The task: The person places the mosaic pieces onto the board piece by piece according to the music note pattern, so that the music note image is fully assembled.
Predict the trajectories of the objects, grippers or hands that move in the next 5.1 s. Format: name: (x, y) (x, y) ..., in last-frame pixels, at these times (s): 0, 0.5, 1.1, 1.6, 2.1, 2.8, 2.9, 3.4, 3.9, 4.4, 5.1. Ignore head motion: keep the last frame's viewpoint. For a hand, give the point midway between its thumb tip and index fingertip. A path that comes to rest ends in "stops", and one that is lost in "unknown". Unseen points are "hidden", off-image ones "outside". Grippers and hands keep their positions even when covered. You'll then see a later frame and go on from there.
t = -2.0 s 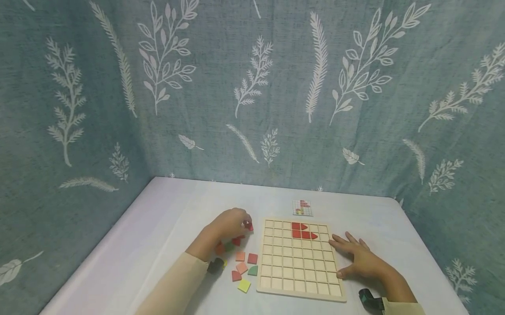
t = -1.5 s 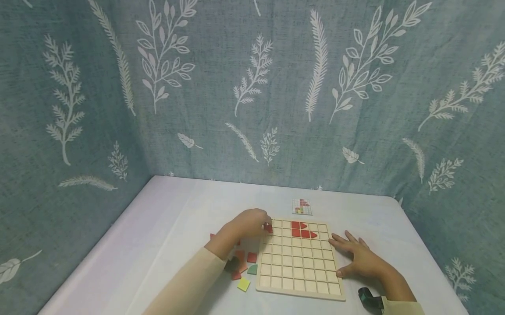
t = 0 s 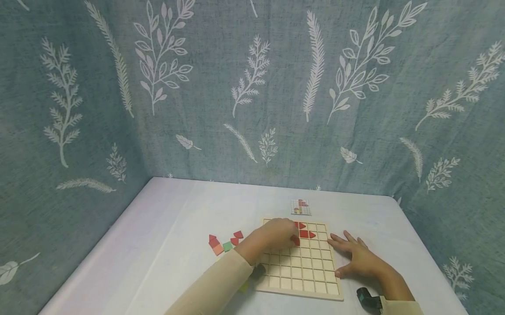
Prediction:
red square tile: (251, 258) (251, 258) (251, 258) (251, 258) (251, 258) (256, 242) (259, 239) (282, 236) (300, 236) (305, 240) (305, 242)
left hand: (288, 243) (287, 242) (278, 240) (252, 249) (241, 264) (250, 244) (254, 243) (276, 238) (292, 238) (299, 242) (299, 243)

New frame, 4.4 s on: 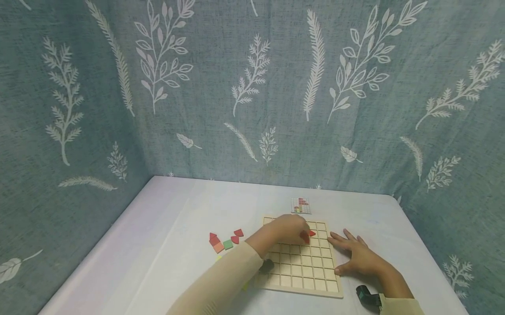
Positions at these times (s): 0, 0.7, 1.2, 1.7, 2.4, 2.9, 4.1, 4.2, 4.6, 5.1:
red square tile: (215, 241) (215, 241) (215, 241) (215, 241) (215, 241) (215, 241) (215, 241) (215, 241) (216, 239) (233, 228)
left hand: (299, 241) (299, 241) (301, 244) (300, 244) (285, 238) (262, 232) (215, 236) (213, 238) (213, 240) (229, 232)

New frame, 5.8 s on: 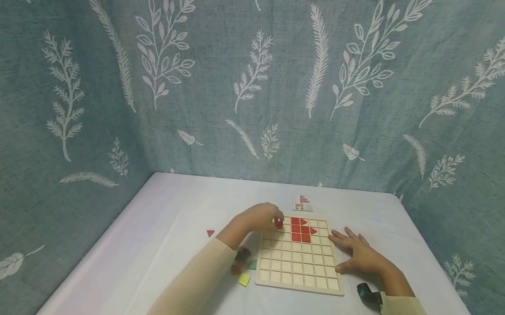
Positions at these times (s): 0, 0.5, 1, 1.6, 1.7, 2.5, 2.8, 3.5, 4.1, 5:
red square tile: (279, 224) (302, 228) (315, 235) (317, 238) stops
left hand: (274, 225) (295, 230) (310, 237) (309, 240) (309, 241) (309, 242) (308, 240) (260, 231) (233, 235) (207, 234)

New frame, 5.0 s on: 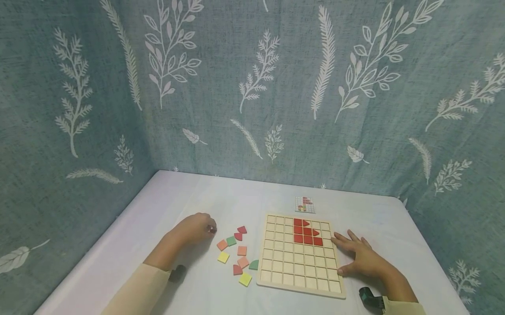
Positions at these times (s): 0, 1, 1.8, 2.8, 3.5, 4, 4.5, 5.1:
red triangle tile: (212, 230) (259, 221) (287, 225) (316, 234) (330, 239) stops
left hand: (210, 232) (255, 224) (282, 229) (308, 237) (323, 242) stops

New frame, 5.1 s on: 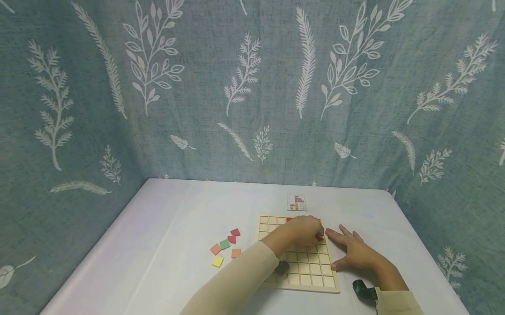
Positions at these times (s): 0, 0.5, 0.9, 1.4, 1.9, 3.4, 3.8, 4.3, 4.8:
orange square tile: (216, 249) (216, 249) (216, 249) (216, 249) (216, 249) (215, 245) (216, 241) (231, 236) (255, 234)
left hand: (312, 239) (292, 236) (263, 234) (235, 231) (225, 234) (209, 243) (210, 243) (225, 238) (250, 236)

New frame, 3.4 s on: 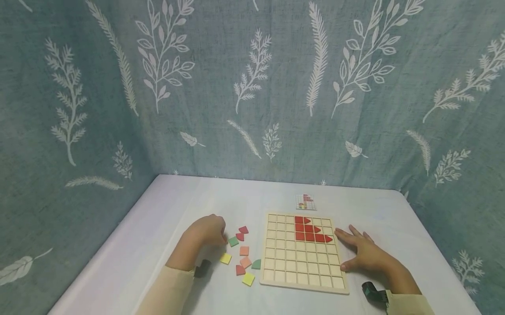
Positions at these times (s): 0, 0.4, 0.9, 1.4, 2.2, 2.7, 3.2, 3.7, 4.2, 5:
orange square tile: (223, 242) (224, 238) (240, 234) (264, 233) (296, 241) (301, 244) stops
left hand: (217, 240) (218, 240) (233, 235) (258, 234) (292, 243) (297, 246) (297, 247) (296, 246) (274, 239) (237, 237)

